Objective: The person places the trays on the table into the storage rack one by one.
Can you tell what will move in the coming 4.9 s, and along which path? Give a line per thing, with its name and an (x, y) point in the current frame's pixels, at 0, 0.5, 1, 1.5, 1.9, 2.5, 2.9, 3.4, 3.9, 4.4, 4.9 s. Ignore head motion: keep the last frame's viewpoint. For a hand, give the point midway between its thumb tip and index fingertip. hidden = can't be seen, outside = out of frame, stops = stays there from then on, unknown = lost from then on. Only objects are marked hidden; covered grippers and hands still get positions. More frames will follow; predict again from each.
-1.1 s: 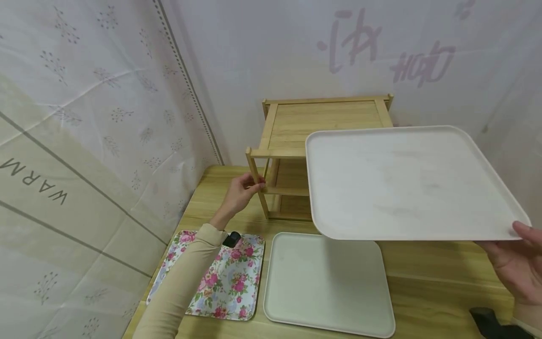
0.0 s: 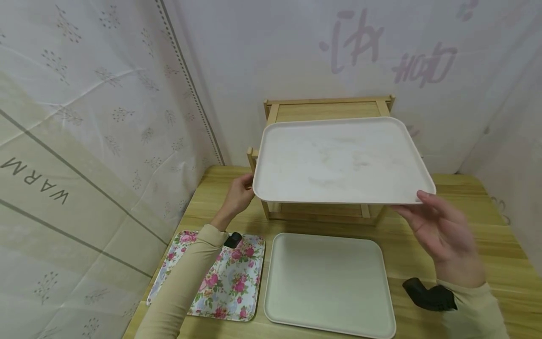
large white stained tray: (340, 159) (337, 150) (336, 143) (335, 143) (333, 138) (333, 129) (332, 125) stops
right hand: (411, 181) (401, 171) (399, 162) (397, 179) (394, 177) (389, 163) (387, 156) (384, 152) (383, 151) (384, 149) (410, 155)

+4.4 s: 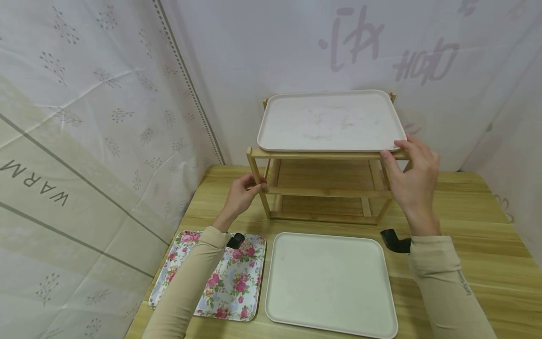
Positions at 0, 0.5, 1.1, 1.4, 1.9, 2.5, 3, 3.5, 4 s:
right hand: (384, 148) (410, 153) (416, 205) (392, 244) (384, 286) (383, 307) stops

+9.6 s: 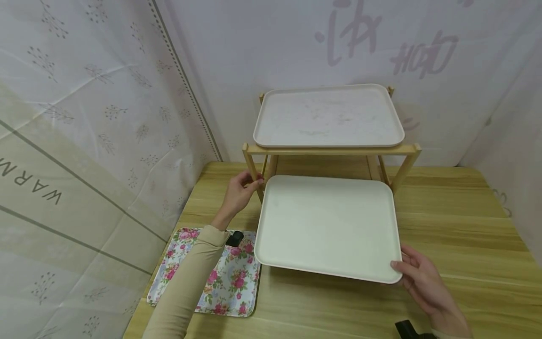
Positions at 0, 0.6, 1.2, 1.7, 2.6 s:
medium cream tray: (329, 226) (327, 216) (326, 207) (326, 197) (326, 189)
right hand: (387, 254) (382, 244) (380, 233) (379, 222) (379, 210)

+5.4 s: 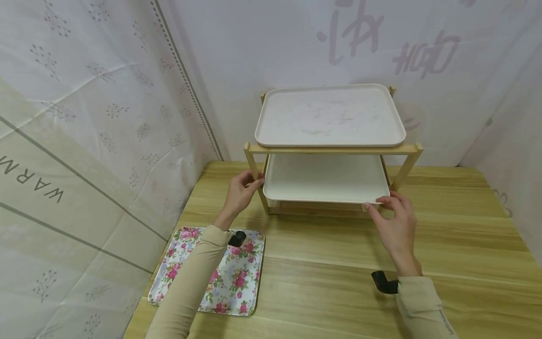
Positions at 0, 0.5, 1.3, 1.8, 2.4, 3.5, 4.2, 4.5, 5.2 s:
right hand: (368, 207) (367, 202) (365, 196) (365, 193) (364, 190) (362, 192) (284, 263) (263, 290) (246, 316)

